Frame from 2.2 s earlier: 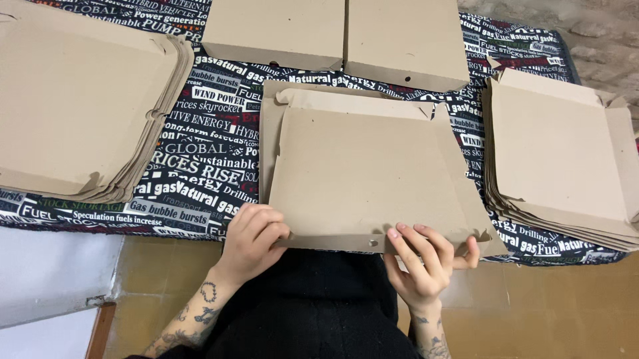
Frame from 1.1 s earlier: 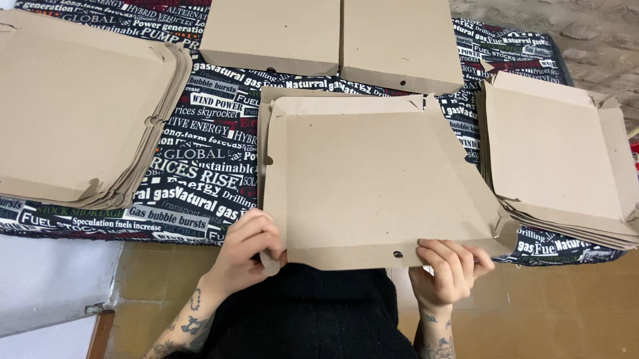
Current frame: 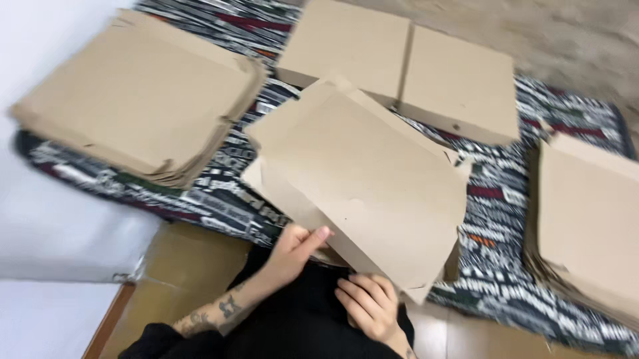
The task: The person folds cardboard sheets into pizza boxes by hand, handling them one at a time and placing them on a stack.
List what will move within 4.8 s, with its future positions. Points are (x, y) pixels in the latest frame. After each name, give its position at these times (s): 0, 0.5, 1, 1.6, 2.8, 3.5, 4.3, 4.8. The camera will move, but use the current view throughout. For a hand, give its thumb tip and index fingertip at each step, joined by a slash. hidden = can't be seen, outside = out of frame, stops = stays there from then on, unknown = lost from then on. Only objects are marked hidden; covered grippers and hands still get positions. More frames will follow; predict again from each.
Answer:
brown cardboard pizza box lid: (359, 189) (98, 26) (127, 88) (124, 88) (139, 101) (184, 111) stops
brown cardboard pizza box base: hidden (378, 196) (375, 198) (375, 196) (372, 195) (401, 185) (388, 185) (397, 208)
left hand: (327, 228)/(325, 246) (50, 90)/(37, 84) (77, 135)/(68, 127) (93, 146)/(87, 146) (94, 154)/(26, 135) (331, 232)/(332, 227) (306, 218)/(306, 215) (290, 196)/(290, 182)
right hand: (347, 317)/(338, 291) (381, 264)/(385, 252) (383, 259)/(382, 249) (384, 260)/(386, 248) (370, 265)/(365, 258) (394, 253)/(391, 250) (397, 287)/(397, 260) (402, 312)/(402, 305)

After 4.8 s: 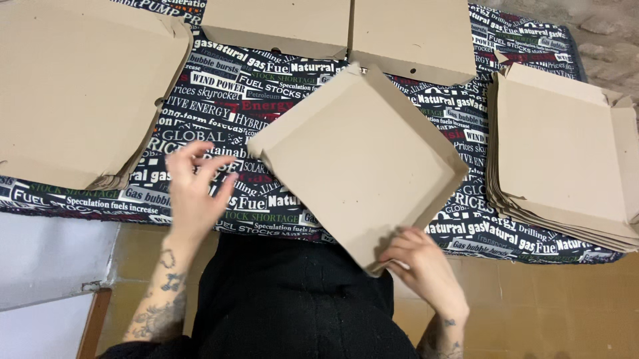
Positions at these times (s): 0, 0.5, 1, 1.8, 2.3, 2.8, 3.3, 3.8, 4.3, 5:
brown cardboard pizza box base: (357, 168) (371, 150) (349, 142) (356, 152) (386, 167) (360, 137) (365, 137) (369, 144) (367, 165) (365, 167)
left hand: (240, 174)/(236, 158) (299, 220)/(300, 213) (262, 187)/(264, 179) (263, 189)/(269, 188) (279, 204)/(283, 185) (278, 183)/(277, 179) (284, 189)/(282, 186) (279, 188)/(277, 189) (276, 209)/(271, 209) (254, 214)/(240, 205)
right hand: (377, 270)/(375, 263) (326, 229)/(320, 222) (429, 213)/(414, 210) (432, 232)/(413, 222) (342, 247)/(347, 242) (344, 199)/(328, 193) (443, 214)/(429, 202) (442, 228)/(434, 218) (421, 193)/(428, 186) (422, 202)/(435, 192)

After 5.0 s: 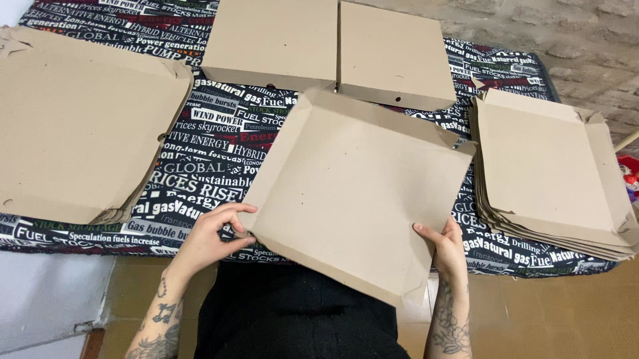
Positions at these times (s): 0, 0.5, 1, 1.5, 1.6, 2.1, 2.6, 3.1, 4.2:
brown cardboard pizza box base: (357, 191) (340, 207) (350, 199) (633, 154) (604, 160) (559, 167) stops
brown cardboard pizza box lid: (394, 55) (394, 55) (394, 55) (394, 55) (394, 55) (394, 55) (397, 54) (402, 66) (407, 202)
left hand: (253, 242)/(239, 233) (266, 209)/(263, 202) (264, 186)/(263, 172) (242, 196)/(241, 170) (246, 198)/(245, 171) (252, 196)/(248, 171) (257, 203)/(255, 180) (258, 205)/(260, 186) (287, 169)/(280, 146)
right hand: (414, 222)/(425, 212) (414, 239)/(423, 225) (424, 221)/(434, 214) (611, 220)/outside (593, 215)/(627, 226) (518, 169)/(569, 170) (403, 119)/(402, 98) (405, 127)/(406, 119) (421, 297)/(422, 285)

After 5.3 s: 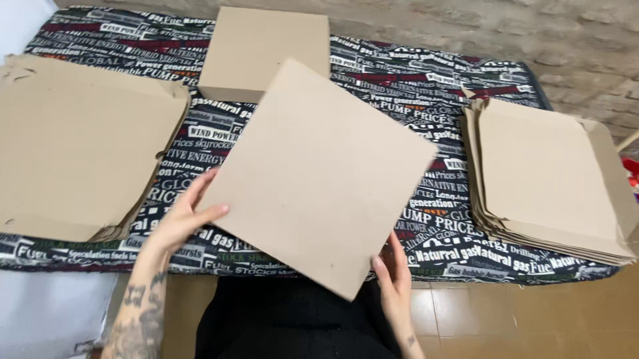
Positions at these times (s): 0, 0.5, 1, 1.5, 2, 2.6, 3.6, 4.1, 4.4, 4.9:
brown cardboard pizza box lid: (321, 175) (293, 184) (309, 181) (347, 136) (329, 222) (341, 186) (354, 193) (416, 217) (395, 193) (359, 179)
left hand: (230, 209)/(221, 168) (223, 223)/(217, 209) (234, 223)/(228, 199) (231, 227)/(232, 194) (232, 186)/(215, 163) (288, 230)/(276, 219) (279, 264)/(272, 262) (272, 249)/(258, 229) (301, 269)/(291, 232) (285, 231)/(291, 225)
right hand: (377, 260)/(391, 232) (374, 223)/(378, 203) (402, 229)/(410, 204) (415, 244)/(454, 204) (440, 202)/(468, 179) (390, 244)/(392, 232) (439, 214)/(495, 206) (486, 233)/(495, 236) (408, 231)/(432, 226) (388, 232)/(403, 206)

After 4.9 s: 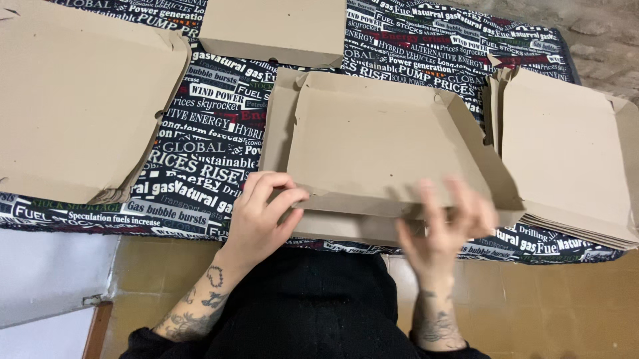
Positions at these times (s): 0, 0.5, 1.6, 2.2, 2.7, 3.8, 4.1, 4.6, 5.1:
brown cardboard pizza box lid: (389, 150) (381, 149) (419, 179) (384, 152) (384, 155) (440, 159) (429, 164) (378, 160) (355, 162)
left hand: (297, 201)/(304, 196) (282, 203)/(289, 197) (282, 202)/(259, 159) (323, 232)/(331, 224) (301, 226)/(308, 221) (273, 200)/(252, 176) (321, 244)/(316, 225) (295, 223)/(302, 221) (279, 234)/(262, 236)
right hand: (405, 207)/(425, 181) (473, 175)/(487, 160) (459, 253)/(470, 262) (358, 216)/(344, 212) (429, 195)/(487, 193) (479, 225)/(512, 221) (405, 212)/(404, 211) (378, 245)/(410, 216) (436, 226)/(435, 205)

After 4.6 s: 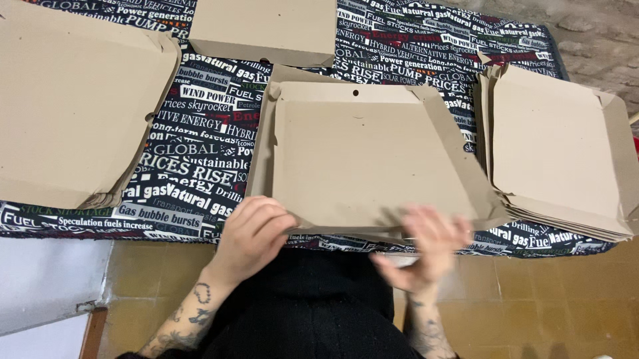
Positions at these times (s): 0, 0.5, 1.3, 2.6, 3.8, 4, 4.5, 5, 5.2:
brown cardboard pizza box lid: (371, 160) (349, 161) (376, 150) outside (30, 122) stops
brown cardboard pizza box base: (265, 155) hidden hidden (330, 171) (314, 160) (315, 155) (317, 149) (332, 148) (318, 151)
left hand: (291, 224)/(297, 222) (275, 235)/(257, 238) (248, 133)/(182, 34) outside (258, 215)/(255, 212) (255, 210)/(249, 204) (260, 207)/(260, 204) (249, 197)/(238, 188) (297, 233)/(298, 216)
right hand: (373, 244)/(405, 215) (431, 224)/(429, 203) (458, 236)/(461, 221) (403, 215)/(412, 202) (380, 238)/(386, 237) (382, 234)/(388, 236) (381, 232)/(391, 238) (373, 235)/(380, 241) (335, 254)/(336, 252)

